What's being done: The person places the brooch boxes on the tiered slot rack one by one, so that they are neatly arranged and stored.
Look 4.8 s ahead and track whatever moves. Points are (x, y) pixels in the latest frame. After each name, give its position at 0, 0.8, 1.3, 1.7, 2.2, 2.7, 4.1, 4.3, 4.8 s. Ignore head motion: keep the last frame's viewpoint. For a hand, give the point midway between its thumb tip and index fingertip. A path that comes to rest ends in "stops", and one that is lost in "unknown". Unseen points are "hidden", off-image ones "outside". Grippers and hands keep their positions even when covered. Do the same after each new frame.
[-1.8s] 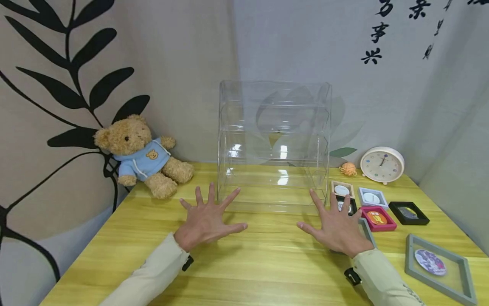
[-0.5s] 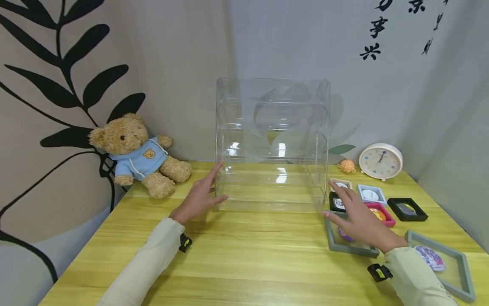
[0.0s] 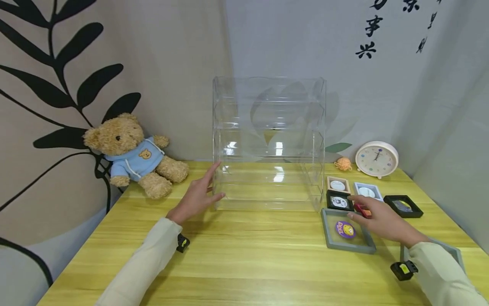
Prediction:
gray frame box with purple and yellow brooch: (346, 230) (347, 231) (347, 238) (345, 229) (339, 225) (325, 203) (281, 81) (276, 75) (272, 82)
right hand: (341, 206) (350, 216) (350, 223) (345, 211) (343, 204) (335, 184) (291, 67) (285, 62) (279, 68)

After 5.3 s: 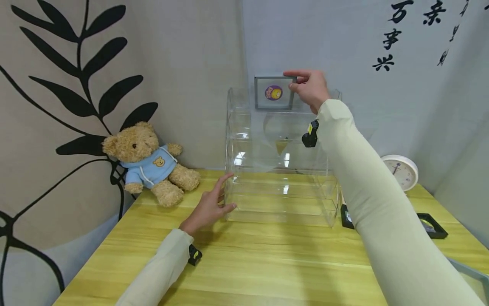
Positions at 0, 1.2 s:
gray frame box with purple and yellow brooch: (274, 93) (252, 91)
right hand: (282, 80) (264, 93)

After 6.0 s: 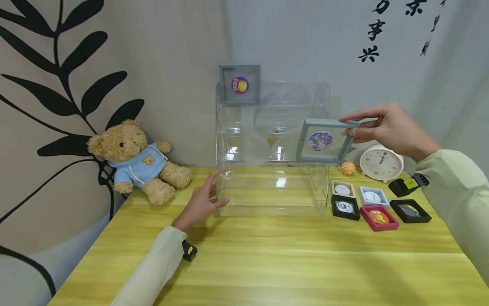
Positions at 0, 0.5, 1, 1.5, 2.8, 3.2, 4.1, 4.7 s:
gray frame box with purple and white brooch: (322, 141) (302, 94) (289, 78) (286, 87) (283, 83) stops
right hand: (342, 127) (317, 84) (300, 69) (297, 74) (293, 81) (316, 107) (348, 180) (344, 183)

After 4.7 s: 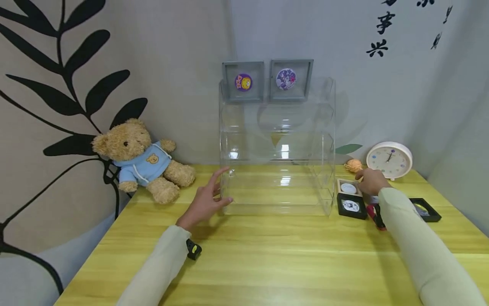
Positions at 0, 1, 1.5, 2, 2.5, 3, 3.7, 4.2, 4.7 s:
beige frame box with orange brooch: (349, 188) (352, 183) (352, 177) (354, 168) (353, 159) (339, 141) (301, 124) (292, 122) (291, 124)
right hand: (350, 181) (353, 174) (354, 168) (355, 158) (356, 149) (342, 131) (303, 117) (292, 117) (293, 126)

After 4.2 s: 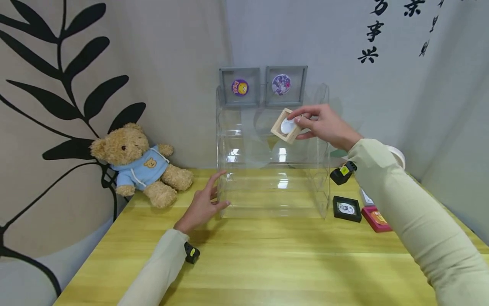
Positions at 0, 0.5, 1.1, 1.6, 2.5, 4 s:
beige frame box with orange brooch: (287, 126) (286, 128) (282, 122) (273, 111) (248, 121) (240, 122)
right hand: (288, 121) (288, 129) (279, 112) (271, 100) (250, 113) (325, 163)

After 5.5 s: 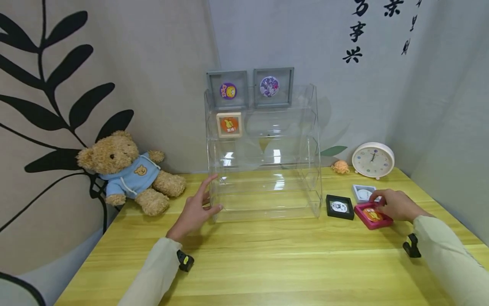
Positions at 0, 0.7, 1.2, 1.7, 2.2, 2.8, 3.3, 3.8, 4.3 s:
pink frame box with orange brooch: (373, 215) (374, 220) (371, 215) (359, 203) (343, 181) (334, 160) (301, 127) (271, 115) (265, 122)
right hand: (369, 208) (368, 208) (365, 200) (360, 194) (346, 173) (338, 150) (305, 117) (275, 108) (268, 116)

